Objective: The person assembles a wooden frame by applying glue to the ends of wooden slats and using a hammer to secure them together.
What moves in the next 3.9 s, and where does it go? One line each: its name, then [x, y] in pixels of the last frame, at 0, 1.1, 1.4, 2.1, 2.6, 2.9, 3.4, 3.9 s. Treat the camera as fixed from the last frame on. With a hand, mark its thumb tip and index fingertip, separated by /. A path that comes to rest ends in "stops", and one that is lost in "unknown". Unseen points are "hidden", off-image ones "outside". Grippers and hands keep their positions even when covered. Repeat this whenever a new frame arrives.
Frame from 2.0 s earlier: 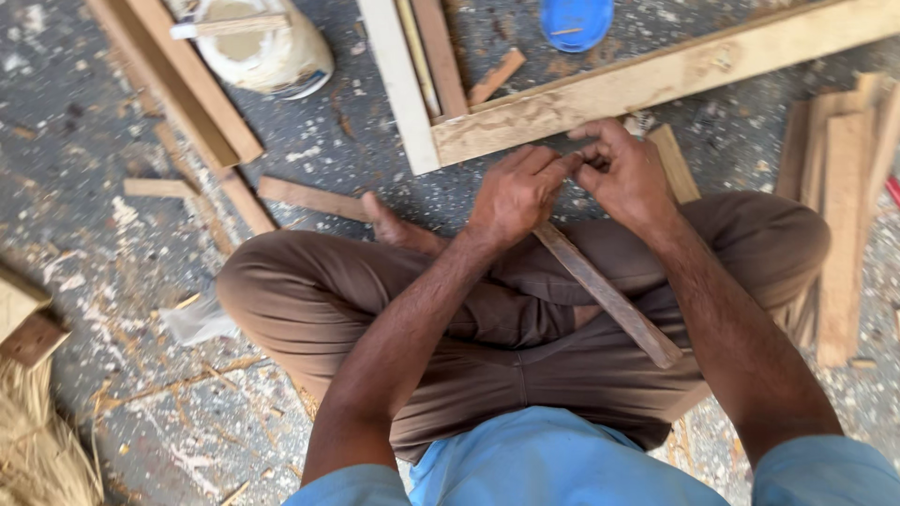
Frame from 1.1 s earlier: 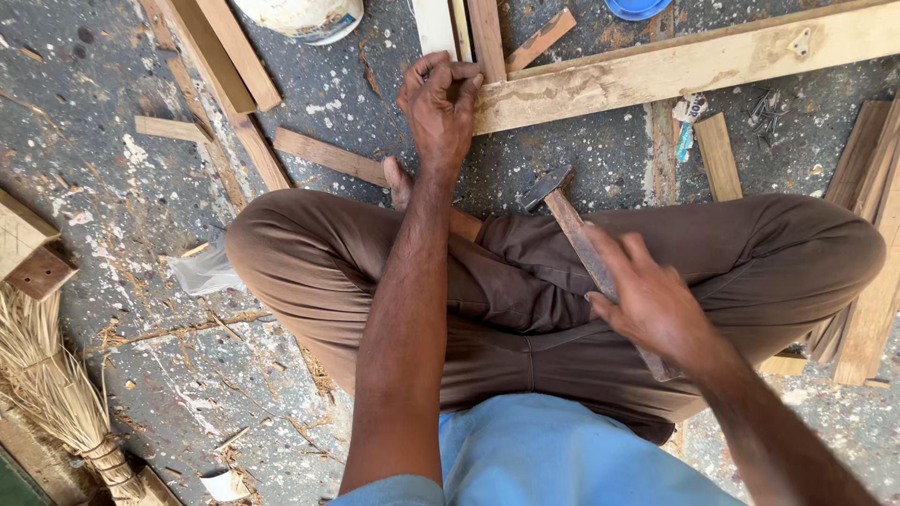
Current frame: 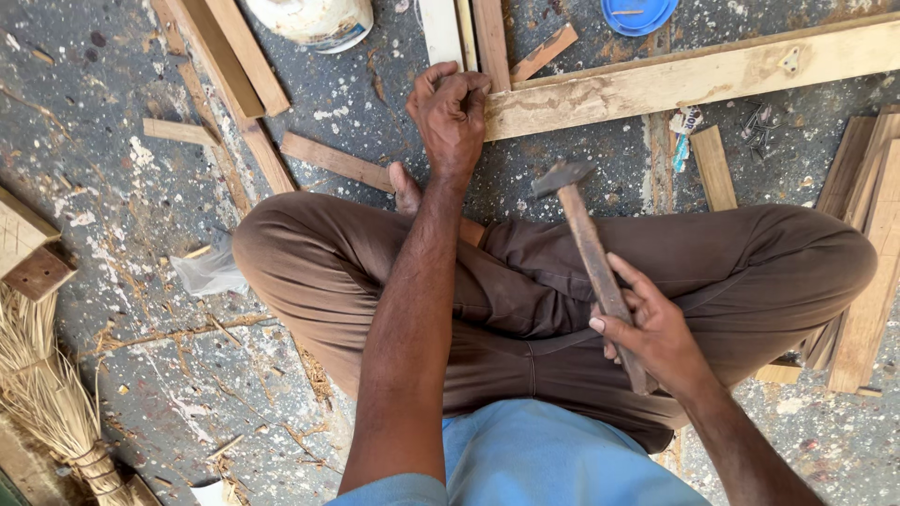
hammer with wooden handle: [592, 260] [614, 142] [563, 106] [554, 90] [551, 101] [558, 107] [552, 95] [525, 86]
left hand: [486, 85]/[486, 80] [491, 81]/[489, 75] [494, 80]/[479, 62] [497, 76]/[476, 58] [496, 80]/[477, 60] [500, 81]/[480, 67] [478, 44]/[444, 30] [478, 21]/[415, 11]
right hand: [596, 324]/[611, 258] [614, 220]/[649, 172] [587, 164]/[598, 113] [582, 144]/[590, 92] [580, 153]/[583, 101] [587, 150]/[591, 95] [584, 149]/[594, 94] [557, 151]/[564, 99]

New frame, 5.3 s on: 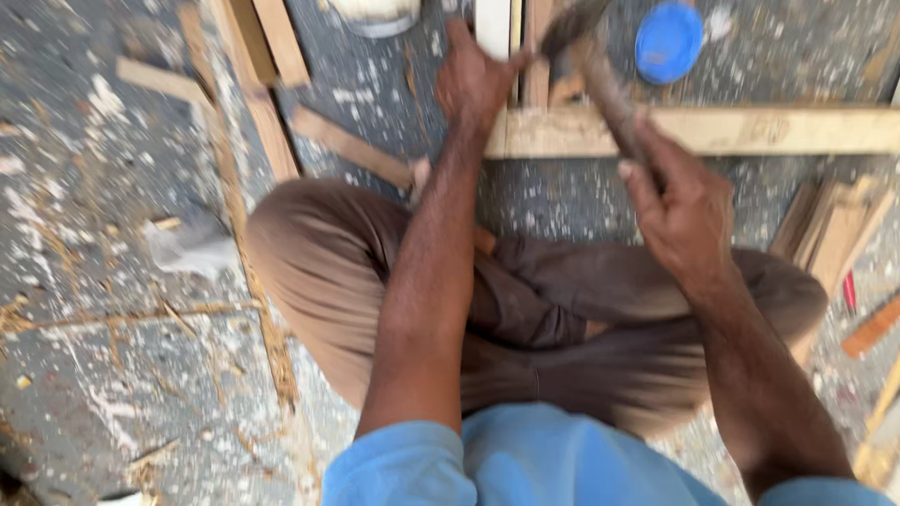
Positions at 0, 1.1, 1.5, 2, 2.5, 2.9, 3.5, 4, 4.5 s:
hammer with wooden handle: [616, 105] [634, 104] [622, 125] [591, 140] [611, 140] [602, 143] [582, 267] [599, 277] [599, 277]
left hand: [532, 55]/[471, 33] [543, 53]/[473, 31] [545, 58]/[476, 37] [544, 50]/[472, 28] [543, 54]/[473, 32] [542, 59]/[474, 31] [526, 41]/[469, 19] [508, 23]/[484, 25] [505, 29]/[491, 24]
right hand: [621, 175]/[637, 129] [637, 184]/[652, 141] [626, 198]/[642, 154] [617, 200]/[620, 158] [627, 197]/[634, 161] [621, 199]/[630, 160] [626, 286]/[623, 267] [736, 210]/[750, 209] [740, 204]/[742, 211]

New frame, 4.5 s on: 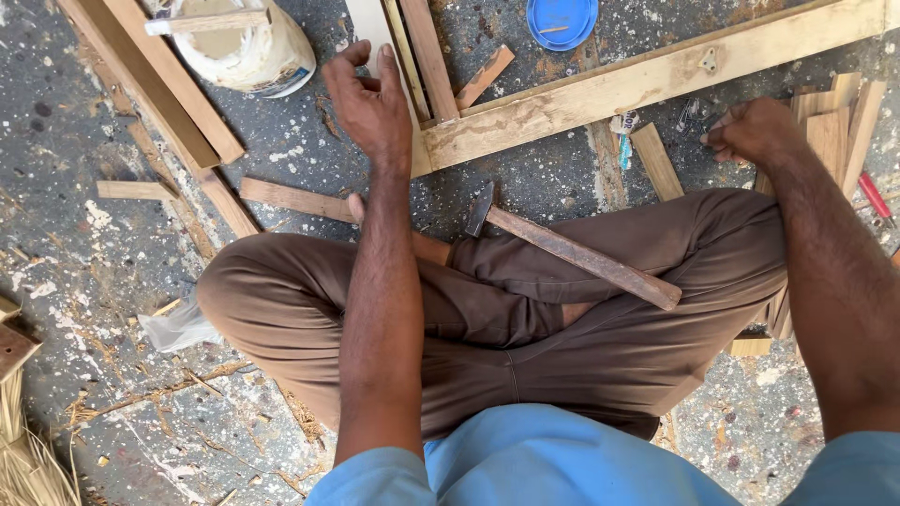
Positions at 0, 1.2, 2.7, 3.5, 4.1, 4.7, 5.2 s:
hammer with wooden handle: [570, 252] [550, 249] [559, 188] [510, 138] [511, 139] [498, 130] [492, 127]
small metal nail: hidden [445, 129] [448, 125] [453, 108] hidden hidden hidden
left hand: [384, 51]/[370, 51] [433, 117]/[434, 110] [437, 121]/[437, 120] [445, 120]/[423, 102] [449, 118]/[429, 103] [389, 58]/[365, 80] [389, 56]/[361, 76]
right hand: [709, 136]/[715, 142] [557, 283]/[558, 239] [547, 227]/[567, 178] [510, 185]/[514, 147] [516, 177]/[522, 132] [496, 173]/[500, 127] [492, 169]/[494, 126]

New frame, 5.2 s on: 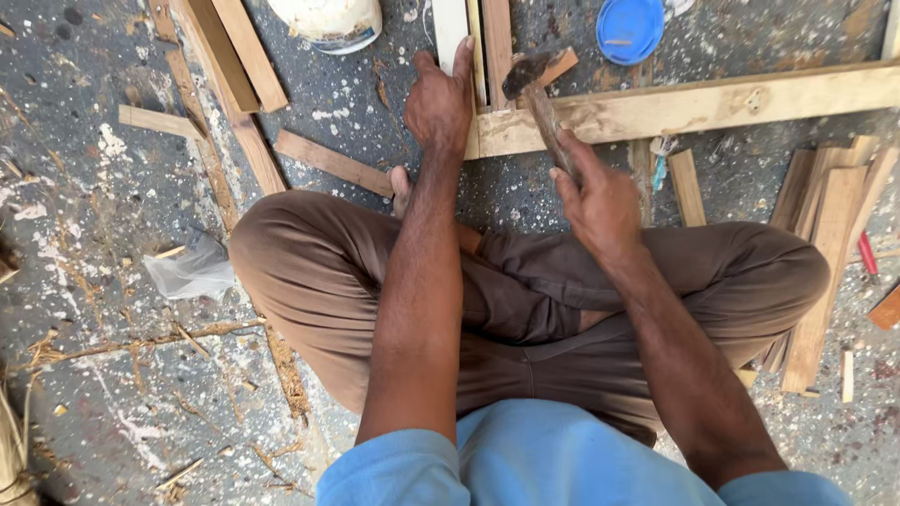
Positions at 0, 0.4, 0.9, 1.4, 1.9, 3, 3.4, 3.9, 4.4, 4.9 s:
hammer with wooden handle: [551, 132] [556, 123] [572, 116] [552, 138] [576, 117] [557, 137] [565, 133] [568, 140] [568, 118] [557, 124]
left hand: [469, 44]/[429, 59] [468, 42]/[430, 60] [467, 41]/[432, 59] [464, 44]/[431, 64] [466, 44]/[435, 65] [467, 30]/[432, 49] [469, 36]/[431, 51] [466, 39]/[434, 59] [470, 31]/[435, 49] [468, 24]/[429, 40]
right hand: [555, 173]/[566, 131] [553, 168]/[568, 127] [553, 176]/[566, 139] [548, 174]/[559, 131] [563, 179]/[577, 138] [565, 169]/[574, 132] [570, 178]/[569, 133] [569, 182]/[570, 136] [575, 171]/[571, 120] [560, 162]/[563, 111]

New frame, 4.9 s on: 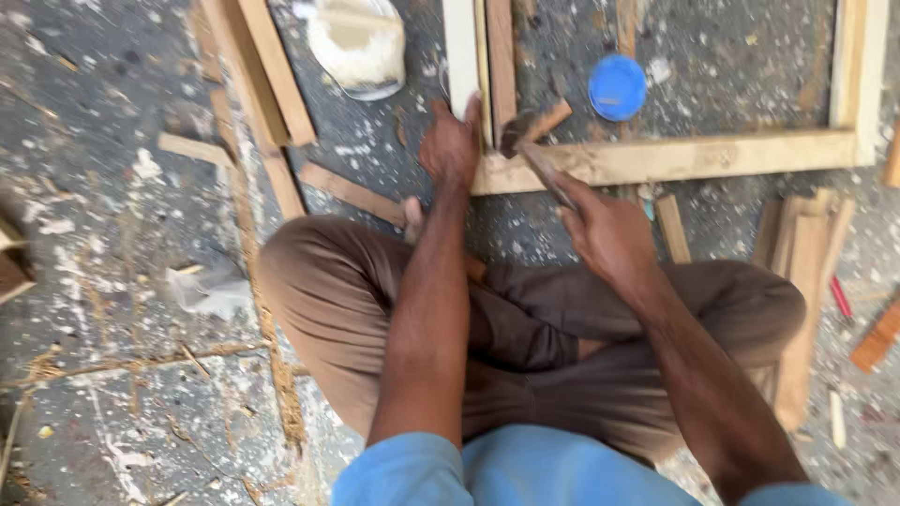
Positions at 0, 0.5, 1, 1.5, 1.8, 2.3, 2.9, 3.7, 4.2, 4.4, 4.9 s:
hammer with wooden handle: [550, 177] [551, 182] [570, 310] [573, 323] stops
short plywood block: [544, 124] [544, 124] [544, 124] [544, 124] [536, 128] [581, 88] [581, 94] [558, 131] [540, 138] stops
long wooden slat: [802, 318] [802, 318] [802, 318] [802, 318] [802, 318] [802, 318] [802, 318] [802, 318] [802, 318] [803, 316] outside
left hand: [477, 92]/[441, 103] [476, 98]/[445, 108] [478, 97]/[445, 111] [475, 95]/[442, 119] [489, 106]/[442, 126] [480, 109]/[435, 117] [481, 115]/[446, 116] [551, 145]/[547, 122] [533, 142]/[527, 130] [538, 141]/[532, 126] [534, 138]/[524, 129]
right hand: [559, 204]/[560, 162] [564, 219]/[564, 180] [567, 297]/[565, 274] [556, 125]/[545, 98] [545, 135]/[543, 119] [585, 112]/[599, 100] [569, 115]/[582, 102] [720, 190]/[732, 171] [796, 341]/[804, 338] [777, 341]/[810, 338] outside/[894, 281]

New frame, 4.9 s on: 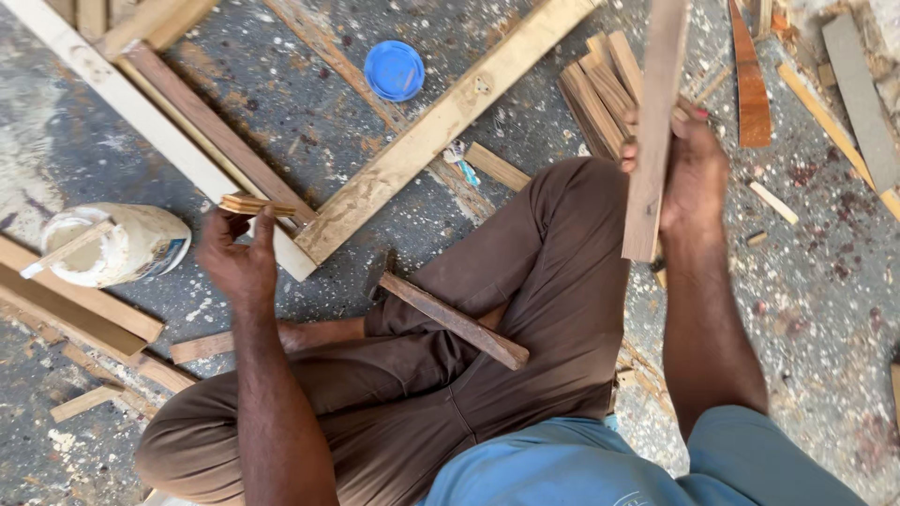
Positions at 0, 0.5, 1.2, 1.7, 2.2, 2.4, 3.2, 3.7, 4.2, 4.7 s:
short plywood block: [256, 207] [257, 195] [334, 224] [346, 234] [344, 230] [359, 234] [288, 232] [258, 231] stops
long wooden slat: [655, 119] [460, 119] [326, 159] [384, 189] [396, 187] [393, 190] [333, 155] [276, 153] stops
white glue jar: [114, 245] [114, 245] [114, 245] [114, 245] [114, 245] [114, 245] [114, 245] [86, 236] stops
wooden glue stick: [67, 249] [67, 249] [67, 249] [67, 249] [67, 249] [67, 249] [67, 249] [67, 249] [42, 214] [86, 240]
left hand: [266, 205]/[250, 205] [274, 201]/[255, 199] [342, 236]/[326, 203] [351, 251]/[336, 220] [348, 249]/[335, 218] [350, 253]/[342, 220] [226, 200]/[191, 206] [155, 214]/[79, 289] [141, 219]/[54, 278] [156, 210]/[33, 274]
right hand: [675, 116]/[653, 92] [481, 109]/[455, 93] [366, 160]/[338, 153] [385, 173]/[366, 185] [396, 166]/[367, 182] [385, 165]/[357, 165] [368, 183]/[353, 159] [257, 213]/[238, 191] [96, 207]/[84, 201] [108, 232]/[86, 224]

